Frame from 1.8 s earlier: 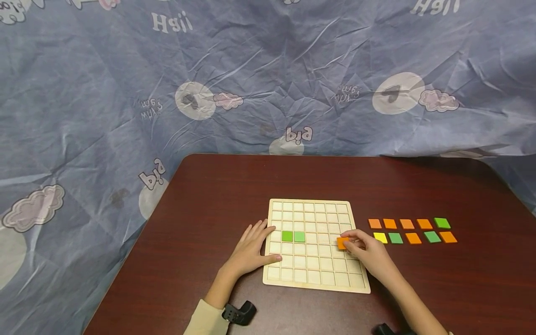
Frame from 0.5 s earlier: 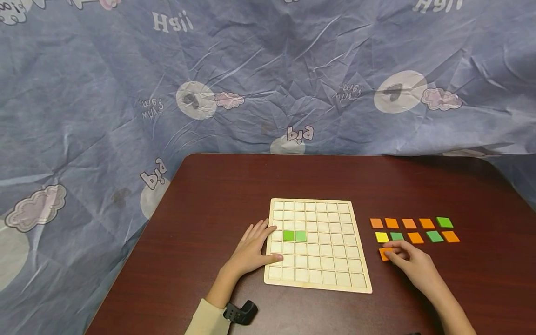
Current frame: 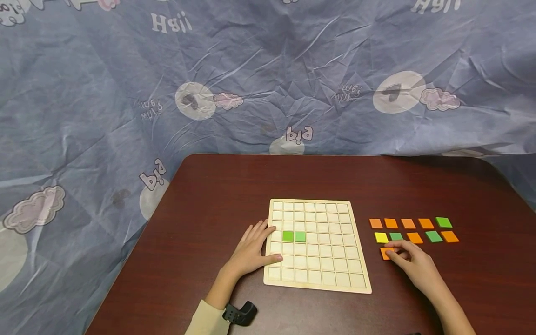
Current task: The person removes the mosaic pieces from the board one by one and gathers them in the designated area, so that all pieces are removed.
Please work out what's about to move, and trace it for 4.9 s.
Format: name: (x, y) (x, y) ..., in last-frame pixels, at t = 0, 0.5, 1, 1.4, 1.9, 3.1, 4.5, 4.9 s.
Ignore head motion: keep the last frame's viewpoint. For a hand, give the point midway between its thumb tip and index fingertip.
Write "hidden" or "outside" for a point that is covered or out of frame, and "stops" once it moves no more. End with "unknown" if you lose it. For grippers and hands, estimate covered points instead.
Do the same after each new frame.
right hand: (391, 249) (391, 249) (391, 250) (392, 248) (387, 244) (305, 235) stops

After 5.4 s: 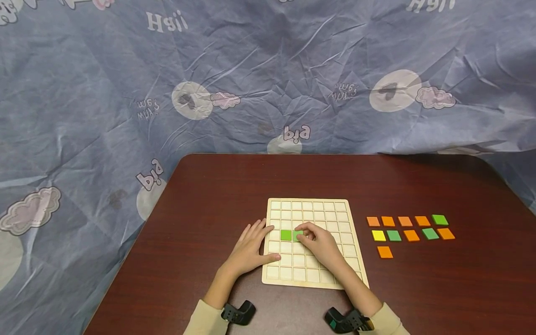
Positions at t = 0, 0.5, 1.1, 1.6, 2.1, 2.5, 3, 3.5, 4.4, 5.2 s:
pale green square tile: (298, 235) (300, 237) (319, 241) (347, 241) (394, 240) (405, 248) stops
right hand: (301, 234) (304, 235) (321, 238) (352, 238) (399, 236) (408, 243) (405, 247) (405, 247) (409, 244) (389, 238)

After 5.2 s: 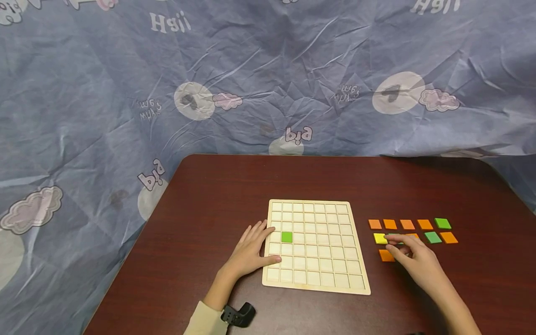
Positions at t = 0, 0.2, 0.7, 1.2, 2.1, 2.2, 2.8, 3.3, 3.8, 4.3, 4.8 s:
bright green square tile: (286, 237) (286, 237) (286, 237) (286, 237) (286, 237) (286, 237) (287, 238) (287, 237) (287, 238) (289, 237) (310, 233)
right hand: (391, 242) (378, 243) (347, 245) (325, 241) (292, 227) (291, 229) (290, 236) (291, 237) (291, 237) (294, 236) (314, 232)

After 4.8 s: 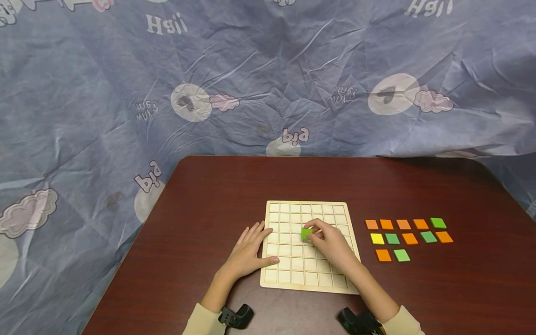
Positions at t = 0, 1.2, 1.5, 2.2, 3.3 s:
bright green square tile: (307, 234) (419, 244) (418, 251) stops
right hand: (311, 233) (423, 240) (422, 246) (420, 250) (423, 242)

